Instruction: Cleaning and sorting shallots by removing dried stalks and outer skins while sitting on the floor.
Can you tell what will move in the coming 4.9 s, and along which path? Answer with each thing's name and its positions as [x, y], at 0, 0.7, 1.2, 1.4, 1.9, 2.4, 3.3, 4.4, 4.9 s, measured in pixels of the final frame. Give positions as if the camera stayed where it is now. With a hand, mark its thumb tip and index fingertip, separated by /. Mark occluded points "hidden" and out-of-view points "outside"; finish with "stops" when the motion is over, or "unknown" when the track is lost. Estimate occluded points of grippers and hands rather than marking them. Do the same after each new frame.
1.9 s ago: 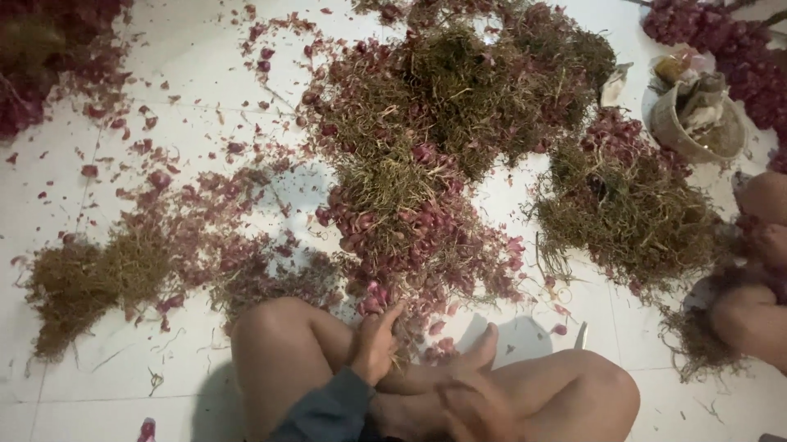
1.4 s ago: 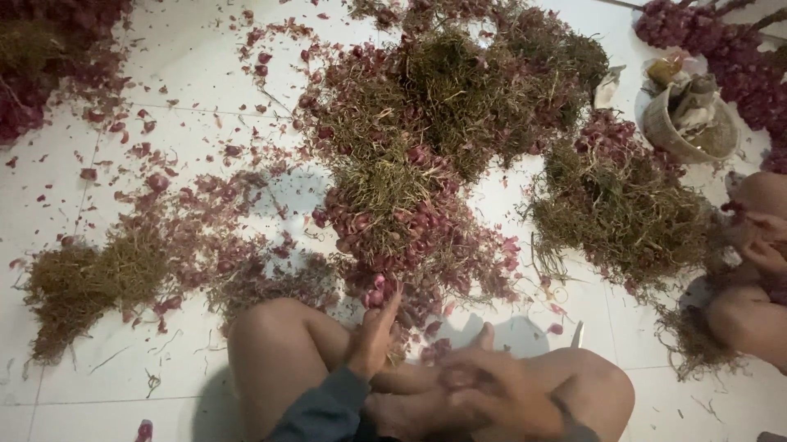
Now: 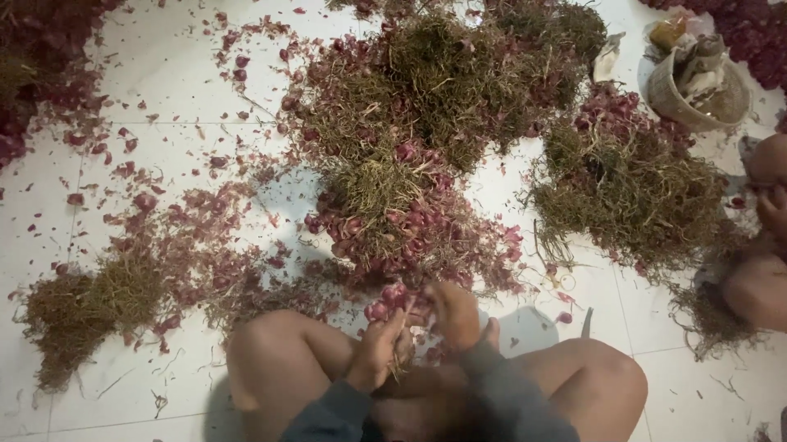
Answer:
bunch of red shallots with dried stalks: [390, 307] [360, 291] [364, 295] [363, 294] [396, 308] [394, 306] [398, 309] [402, 313] [386, 304]
left hand: [394, 313]/[419, 325] [362, 296]/[371, 327] [369, 298]/[386, 313] [369, 299]/[386, 317] [397, 316]/[417, 311] [401, 316]/[412, 321] [406, 321]/[416, 327] [400, 315]/[423, 329] [390, 311]/[404, 329]
right hand: [430, 292]/[426, 298] [403, 273]/[415, 263] [478, 343]/[478, 323] [508, 347]/[505, 322] [424, 332]/[404, 314] [427, 307]/[423, 284] [421, 306]/[414, 300] [427, 310]/[420, 297] [476, 297]/[473, 290]

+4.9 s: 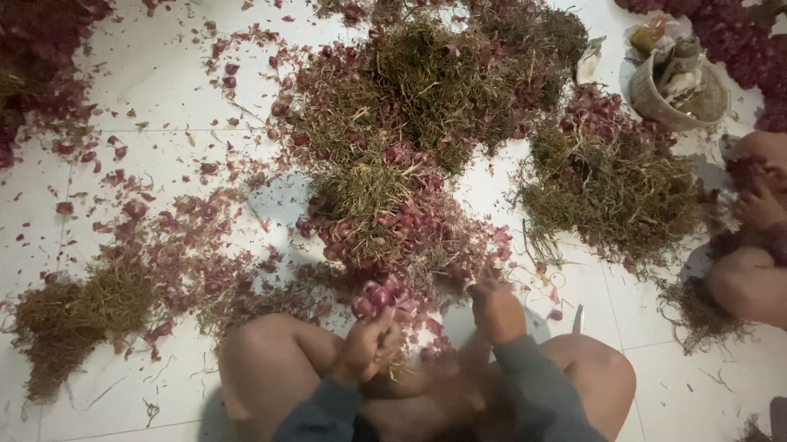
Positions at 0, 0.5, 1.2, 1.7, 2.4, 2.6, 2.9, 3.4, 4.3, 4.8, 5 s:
bunch of red shallots with dried stalks: [380, 302] [386, 306] [359, 295] [329, 288] [338, 293] [341, 293] [347, 294] [353, 296] [376, 306] [370, 307] [363, 305]
left hand: [385, 309]/[399, 326] [392, 312]/[407, 326] [366, 300]/[380, 302] [332, 292]/[352, 296] [345, 297]/[364, 300] [347, 297]/[366, 300] [353, 297]/[371, 301] [361, 300]/[378, 307] [384, 310]/[396, 322] [381, 309]/[391, 324] [375, 307]/[387, 316]
right hand: [470, 294]/[466, 287] [406, 314]/[404, 298] [458, 322]/[452, 316] [393, 274]/[389, 267] [390, 280]/[396, 266] [386, 280]/[395, 263] [420, 308]/[425, 300] [503, 372]/[492, 383] [403, 308]/[404, 304] [396, 315]/[396, 319] [399, 321]/[394, 325]

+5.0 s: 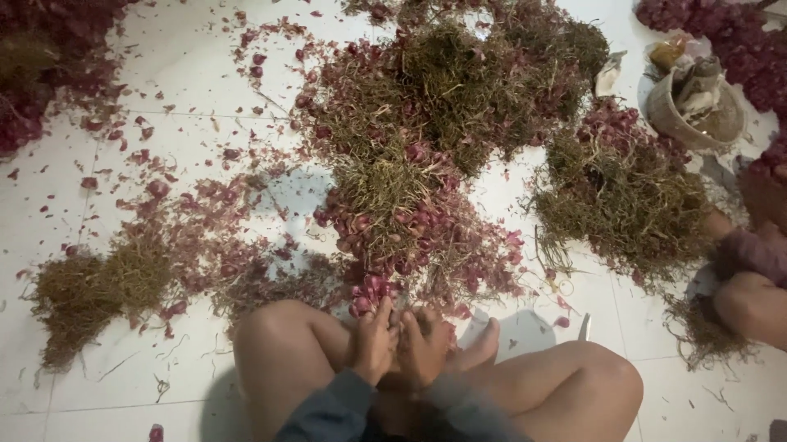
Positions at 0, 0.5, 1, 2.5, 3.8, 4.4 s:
bunch of red shallots with dried stalks: [373, 298] [342, 283] [374, 293] [348, 277] [376, 289] [388, 294]
left hand: [385, 301]/[395, 311] [353, 287]/[361, 291] [390, 302]/[397, 307] [350, 282]/[364, 292] [382, 295]/[394, 307] [396, 305]/[415, 308]
right hand: [408, 316]/[403, 320] [477, 350]/[479, 334] [408, 321]/[406, 315] [404, 292]/[395, 278] [467, 326]/[465, 310] [412, 299]/[411, 287]

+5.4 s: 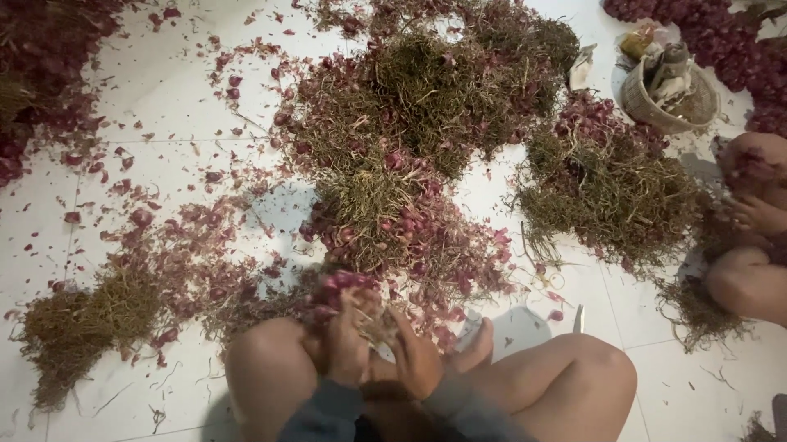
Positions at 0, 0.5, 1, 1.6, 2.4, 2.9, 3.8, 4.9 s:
bunch of red shallots with dried stalks: [346, 297] [290, 287] [326, 290] [365, 305] [375, 308] [371, 311] [367, 310] [289, 292]
left hand: [345, 299]/[360, 288] [292, 290]/[311, 283] [329, 293]/[344, 297] [370, 308]/[384, 320] [381, 315]/[395, 334] [376, 316]/[396, 325] [373, 314]/[392, 317] [289, 297]/[305, 295]
right hand: [390, 336]/[393, 305] [455, 292]/[444, 290] [422, 293]/[423, 287] [464, 354]/[477, 319] [394, 315]/[392, 311] [390, 318]/[386, 319] [387, 324]/[380, 307] [412, 322]/[411, 316]

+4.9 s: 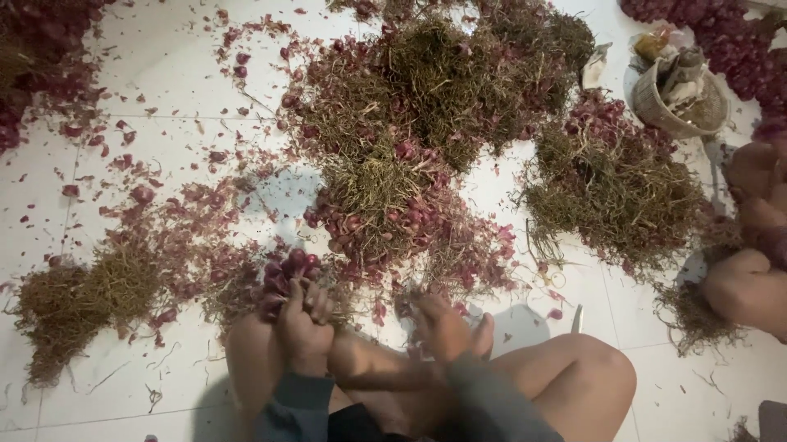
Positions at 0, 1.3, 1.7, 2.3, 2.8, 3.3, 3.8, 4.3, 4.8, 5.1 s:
bunch of red shallots with dried stalks: [291, 279] [329, 281] [344, 283] [368, 296] [368, 293] [366, 292] [363, 293] [367, 294] [371, 298] [375, 299]
left hand: [291, 283]/[308, 282] [332, 285]/[348, 291] [345, 287]/[362, 292] [377, 302]/[388, 312] [374, 299]/[390, 309] [375, 298]/[391, 305] [379, 301]/[388, 303] [389, 311]/[394, 310] [386, 309]/[394, 317] [394, 311]/[396, 314]
right hand: [414, 314]/[412, 308] [442, 348]/[447, 329] [523, 393]/[524, 373] [406, 318]/[412, 331] [388, 298]/[390, 290] [387, 307]/[388, 298] [395, 301]/[397, 287] [387, 292]/[391, 277] [433, 282]/[426, 271] [407, 300]/[388, 284]

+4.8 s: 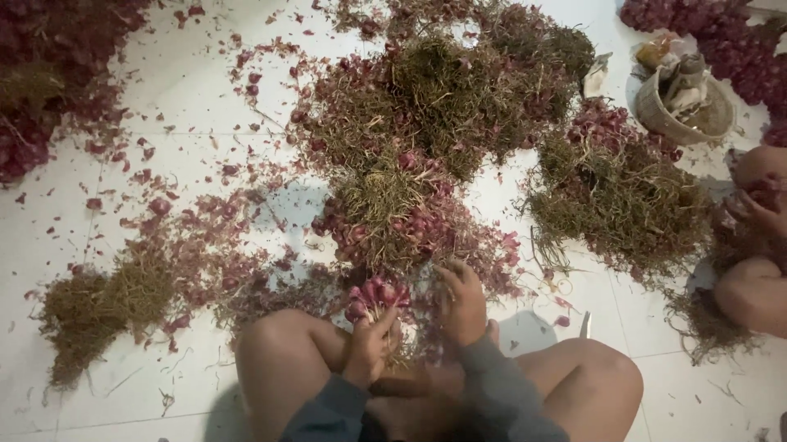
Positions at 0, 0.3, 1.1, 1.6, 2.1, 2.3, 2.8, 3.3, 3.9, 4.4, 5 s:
bunch of red shallots with dried stalks: [378, 302] [381, 303] [301, 286] [292, 279] [312, 284] [319, 282] [353, 287] [349, 289] [356, 290] [374, 297] [380, 299]
red shallot with dried stalk: hidden hidden hidden hidden hidden hidden [419, 313] [449, 360] [555, 374] [432, 313] [404, 295]
left hand: [392, 313]/[400, 322] [400, 315]/[402, 319] [310, 287]/[328, 288] [295, 280]/[312, 293] [313, 283]/[332, 293] [318, 279]/[340, 288] [352, 288]/[369, 304] [358, 291]/[370, 304] [363, 292]/[376, 305] [384, 305]/[397, 316] [406, 315]/[404, 301]
right hand: [438, 287]/[431, 276] [412, 304]/[393, 288] [401, 286]/[397, 276] [400, 309]/[404, 303] [380, 286]/[386, 281] [395, 306]/[397, 300] [433, 302]/[420, 296] [449, 378]/[447, 372] [542, 377]/[542, 351] [449, 296]/[425, 292] [417, 303]/[412, 292]

